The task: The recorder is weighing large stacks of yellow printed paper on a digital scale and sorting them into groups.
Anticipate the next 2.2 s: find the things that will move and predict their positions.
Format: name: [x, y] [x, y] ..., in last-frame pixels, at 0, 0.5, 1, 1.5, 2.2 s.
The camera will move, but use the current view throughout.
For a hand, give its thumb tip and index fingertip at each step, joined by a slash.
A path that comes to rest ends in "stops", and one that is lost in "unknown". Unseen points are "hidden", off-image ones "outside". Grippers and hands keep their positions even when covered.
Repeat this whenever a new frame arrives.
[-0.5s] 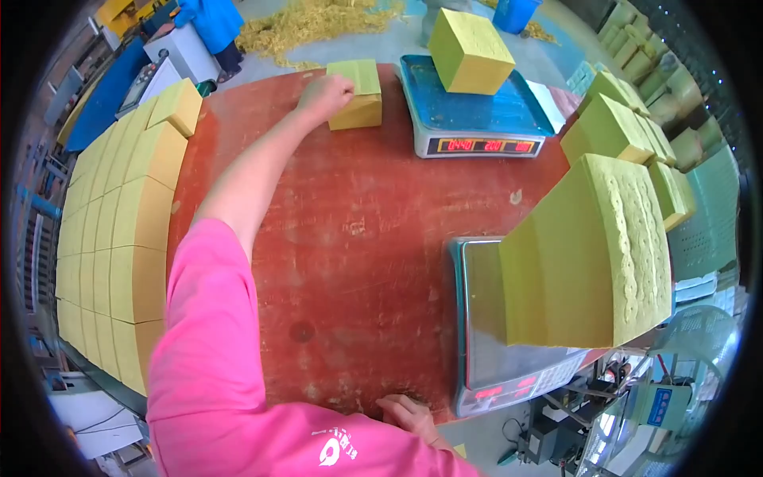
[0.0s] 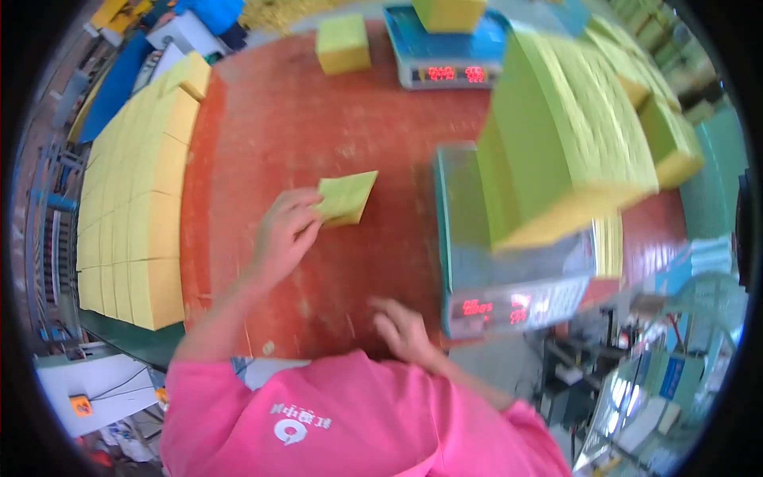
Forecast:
thin bundle of yellow paper sheets: [345, 197] [379, 346] [457, 332] [575, 66] [569, 82]
left hand: [316, 221]/[313, 216] [352, 370]/[350, 355] [372, 357]/[373, 349] [525, 25]/[510, 41] [504, 53]/[493, 74]
right hand: [376, 319]/[374, 302] [408, 357]/[398, 349] [521, 350]/[528, 338] [629, 101]/[619, 53] [627, 120]/[626, 88]

